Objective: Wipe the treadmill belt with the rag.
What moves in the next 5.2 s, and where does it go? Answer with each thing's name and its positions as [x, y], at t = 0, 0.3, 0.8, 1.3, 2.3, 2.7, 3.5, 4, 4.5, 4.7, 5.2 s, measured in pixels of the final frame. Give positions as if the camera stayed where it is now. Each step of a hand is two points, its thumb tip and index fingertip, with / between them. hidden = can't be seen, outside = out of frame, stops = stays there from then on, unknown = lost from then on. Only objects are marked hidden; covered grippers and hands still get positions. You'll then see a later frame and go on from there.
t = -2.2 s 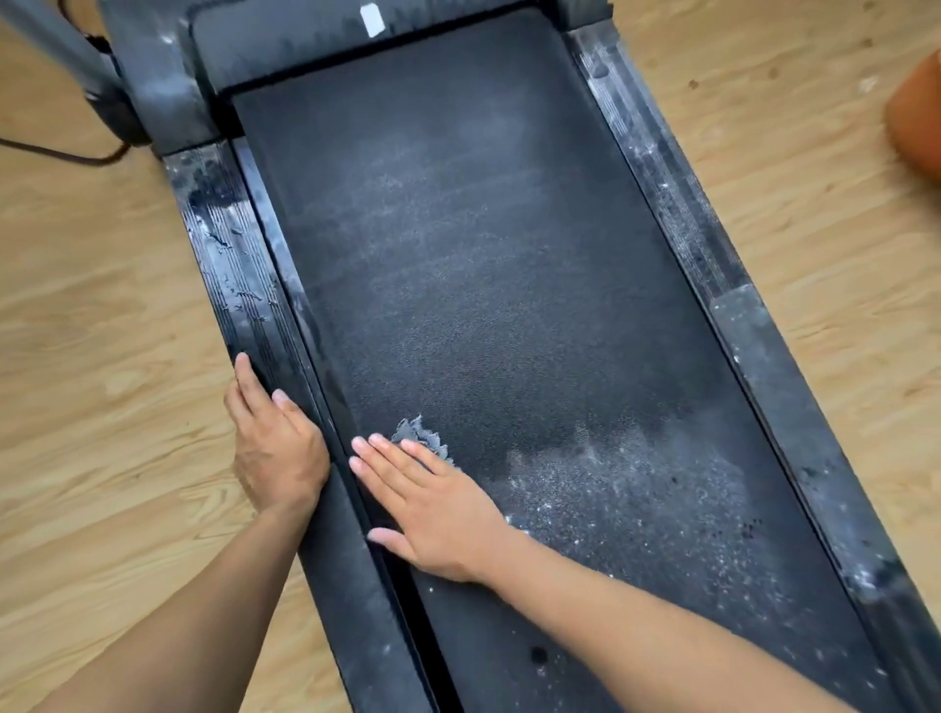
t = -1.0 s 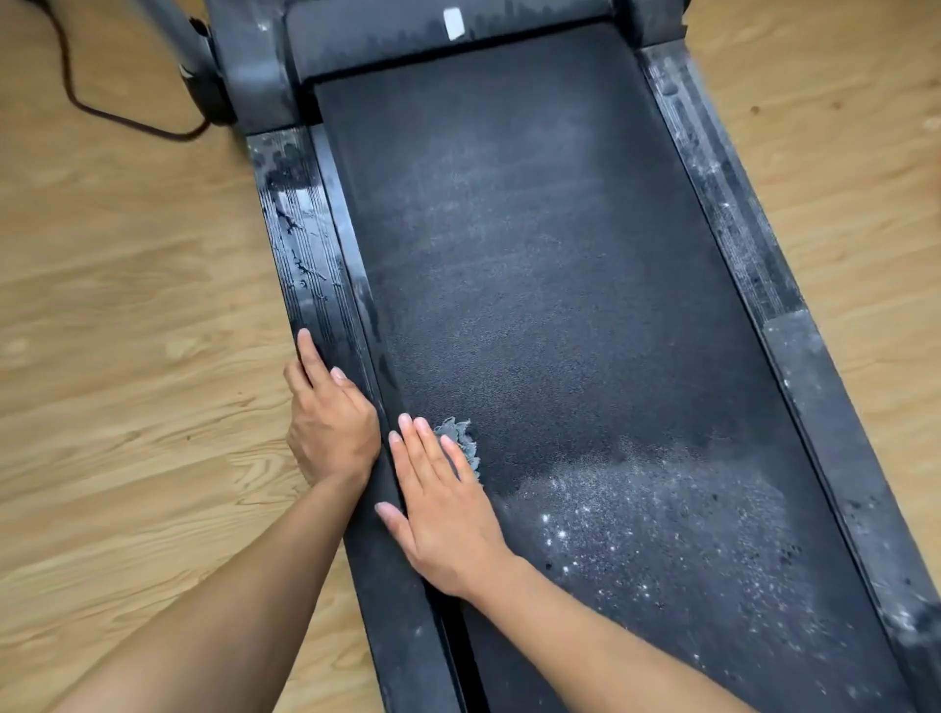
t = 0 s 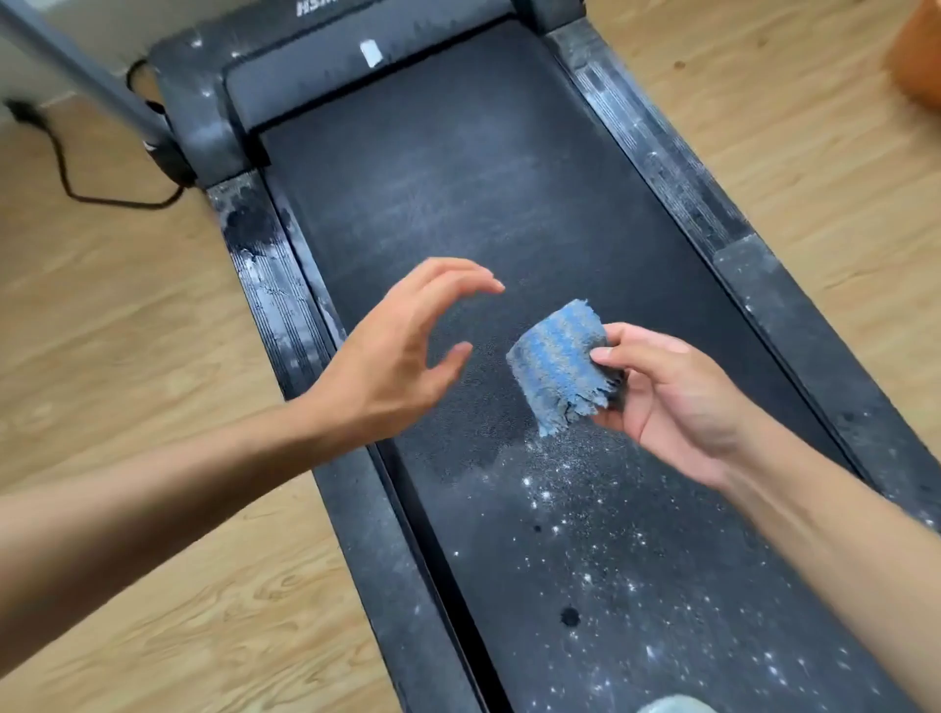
blue-gray striped rag: [562, 368] [551, 397] [589, 424] [580, 409] [566, 375] [563, 380] [558, 360] [607, 414] [581, 389] [578, 396] [553, 349]
left hand: [468, 345]/[498, 293] [525, 440]/[542, 415] [568, 437]/[571, 411] [558, 418]/[558, 411] [571, 390]/[547, 358] [552, 391]/[543, 353] [526, 311]/[530, 272] [538, 359]/[539, 350] [569, 346]/[563, 348] [565, 353]/[565, 361] [472, 293]/[512, 304]
right hand: [590, 357]/[568, 340] [569, 382]/[526, 371] [602, 413]/[564, 393] [593, 412]/[554, 390] [591, 384]/[584, 362] [591, 384]/[611, 365] [579, 378]/[565, 360] [610, 341]/[640, 390] [578, 386]/[573, 359] [581, 378]/[584, 365] [638, 384]/[646, 379]

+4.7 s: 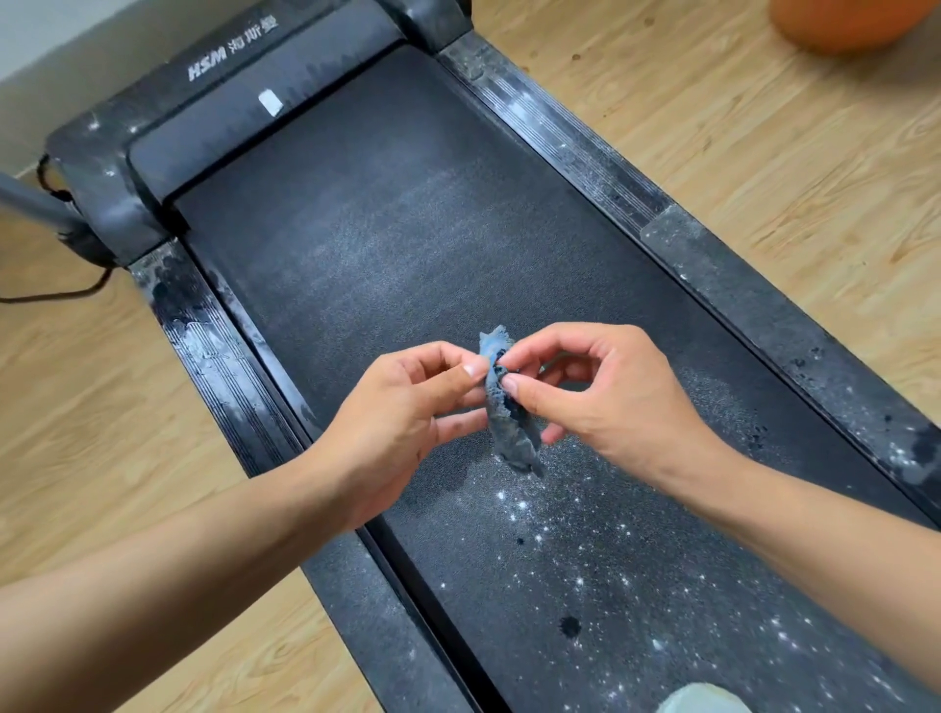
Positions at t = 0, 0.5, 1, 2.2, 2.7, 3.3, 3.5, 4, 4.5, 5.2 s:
blue-gray striped rag: [509, 406] [483, 361] [466, 413] [526, 371] [510, 375] [511, 408] [521, 422] [512, 419] [496, 394] [500, 430]
left hand: [486, 365]/[488, 373] [383, 323]/[431, 325] [480, 338]/[438, 353] [464, 372]/[430, 355] [452, 377]/[451, 370] [444, 377]/[436, 389] [454, 394]/[447, 411] [489, 371]/[494, 375] [407, 401]/[396, 389] [397, 479]/[371, 437]
right hand: [509, 386]/[508, 373] [578, 378]/[583, 372] [487, 398]/[465, 354] [574, 359]/[582, 331] [567, 376]/[568, 357] [557, 357]/[569, 352] [550, 373]/[572, 363] [528, 381]/[536, 363] [501, 392]/[509, 388] [496, 433]/[516, 423]

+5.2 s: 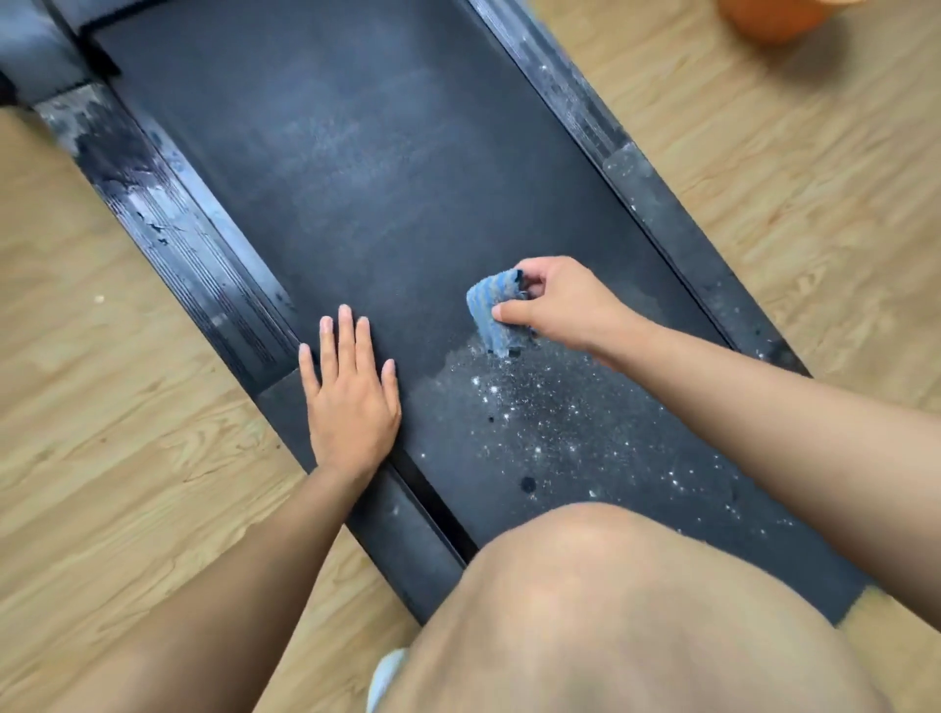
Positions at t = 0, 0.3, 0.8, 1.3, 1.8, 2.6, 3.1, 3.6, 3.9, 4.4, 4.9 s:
blue-gray striped rag: [497, 310] [478, 329] [394, 379] [420, 375] [412, 349] [425, 381] [458, 362] [574, 498] [437, 295] [616, 489] [513, 310]
left hand: [383, 362]/[355, 324] [389, 369]/[359, 328] [409, 494]/[351, 478] [409, 506]/[357, 480] [402, 512]/[358, 479] [400, 514]/[358, 480] [405, 508]/[357, 482] stops
right hand: [497, 310]/[508, 307] [491, 327]/[506, 324] [432, 398]/[410, 379] [393, 428]/[370, 373] [379, 401]/[358, 344] [405, 443]/[378, 381] [417, 414]/[407, 353] [534, 557]/[527, 487] [364, 345]/[383, 275] [578, 564]/[569, 484] [455, 373]/[468, 295]

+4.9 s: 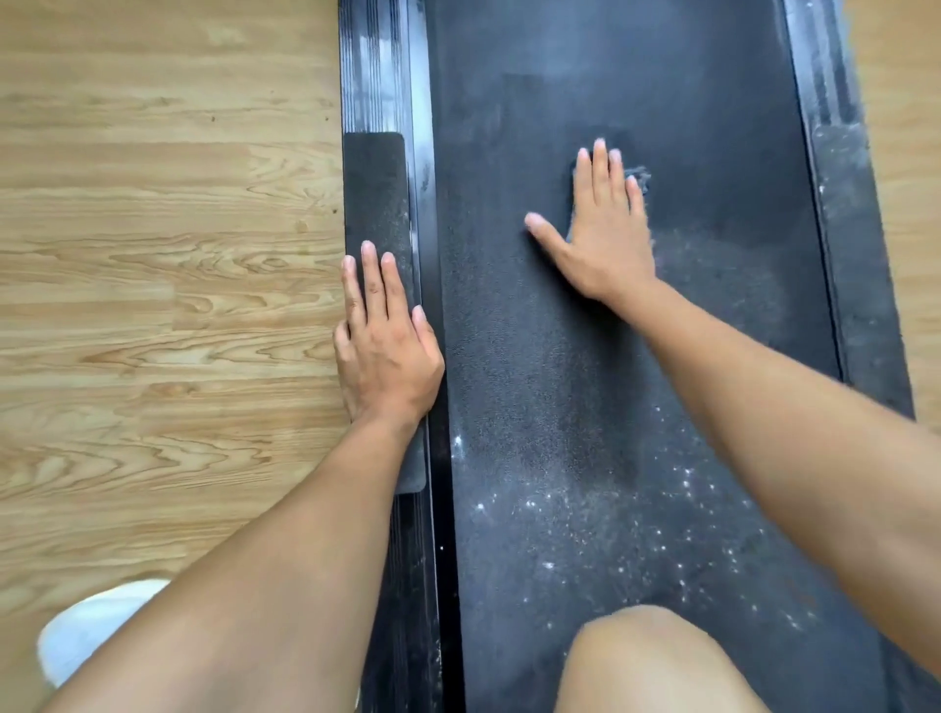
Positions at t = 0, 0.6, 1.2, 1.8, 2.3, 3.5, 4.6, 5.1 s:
blue-gray striped rag: [628, 191] [625, 147] [681, 233] [697, 371] [743, 444] [786, 217] [847, 394] [798, 417]
left hand: [414, 311]/[379, 260] [411, 314]/[380, 262] [464, 306]/[396, 254] [461, 307]/[394, 255] [466, 306]/[399, 253] [466, 309]/[400, 255] [473, 312]/[403, 258] [467, 317]/[402, 262]
right hand: [531, 218]/[589, 161] [522, 159]/[581, 106] [580, 238]/[636, 190] [609, 374]/[667, 314] [650, 467]/[701, 394] [686, 230]/[741, 179] [756, 430]/[791, 361] [821, 403]/[776, 365]

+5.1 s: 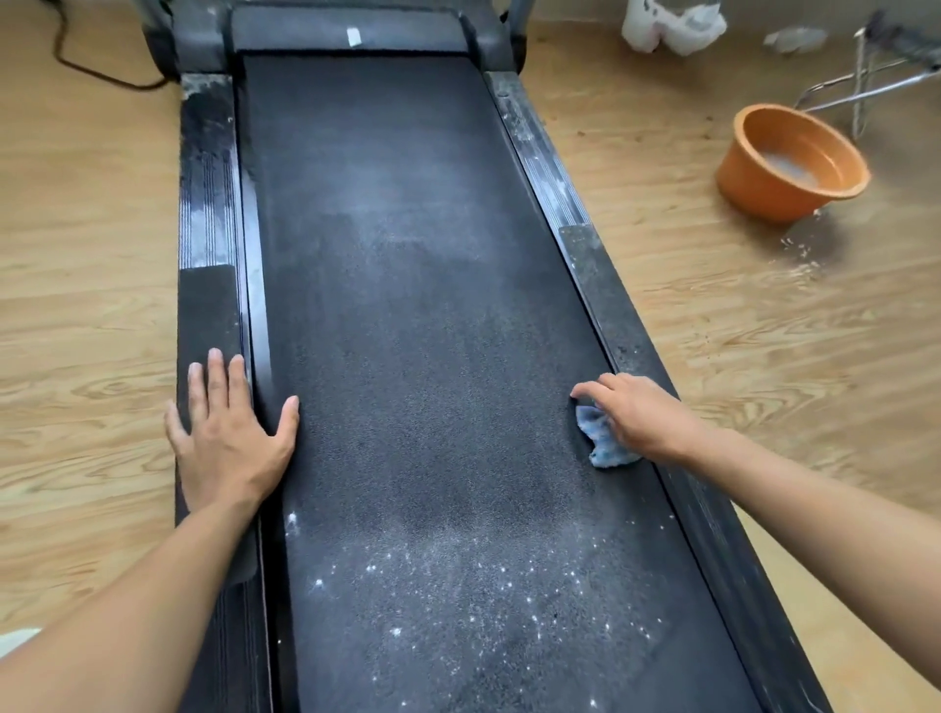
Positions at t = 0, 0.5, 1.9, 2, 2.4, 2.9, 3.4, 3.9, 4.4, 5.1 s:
blue-gray striped rag: [604, 437] [520, 324] [343, 251] [296, 272] [354, 275] [524, 276] [315, 325] [531, 304] [361, 336] [563, 352]
left hand: [290, 397]/[229, 361] [290, 398]/[227, 359] [287, 403]/[225, 359] [286, 403]/[223, 359] [287, 401]/[227, 360] [286, 400]/[226, 359] [253, 406]/[224, 362] [252, 412]/[227, 367] [238, 426]/[225, 358] [268, 449]/[217, 368]
right hand: [615, 421]/[577, 397] [546, 318]/[537, 309] [310, 267]/[342, 226] [248, 306]/[264, 262] [336, 297]/[354, 252] [494, 286]/[532, 254] [256, 366]/[267, 314] [497, 316]/[533, 279] [324, 369]/[338, 315] [535, 362]/[565, 324]

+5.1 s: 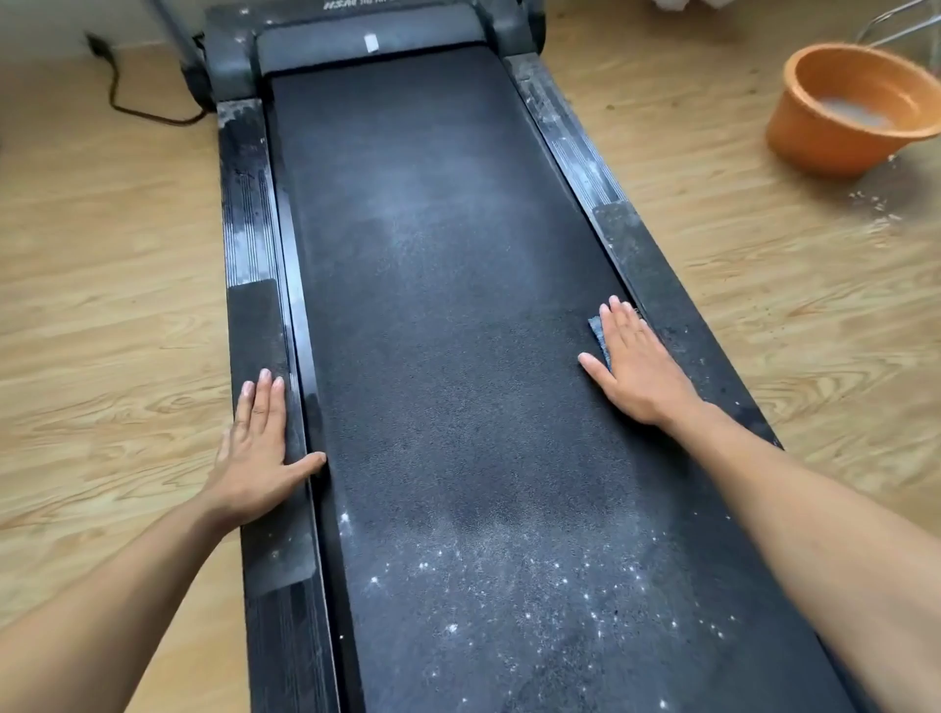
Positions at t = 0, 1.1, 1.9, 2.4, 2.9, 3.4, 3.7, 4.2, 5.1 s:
blue-gray striped rag: [606, 337] [629, 380] [494, 459] [594, 480] [395, 497] [672, 459] [668, 458] [662, 469] [464, 610]
left hand: [318, 452]/[267, 378] [296, 406]/[276, 376] [292, 414]/[275, 380] [301, 410]/[279, 378] [307, 429]/[277, 390] [327, 608]/[280, 471] [300, 616]/[287, 460] [314, 569]/[282, 489] outside/[446, 656]
right hand: [577, 349]/[607, 307] [591, 396]/[638, 354] [470, 522]/[482, 439] [520, 507]/[588, 446] [366, 579]/[380, 481] [633, 492]/[669, 422] [634, 490]/[664, 421] [637, 495]/[659, 422] [487, 571]/[453, 587]

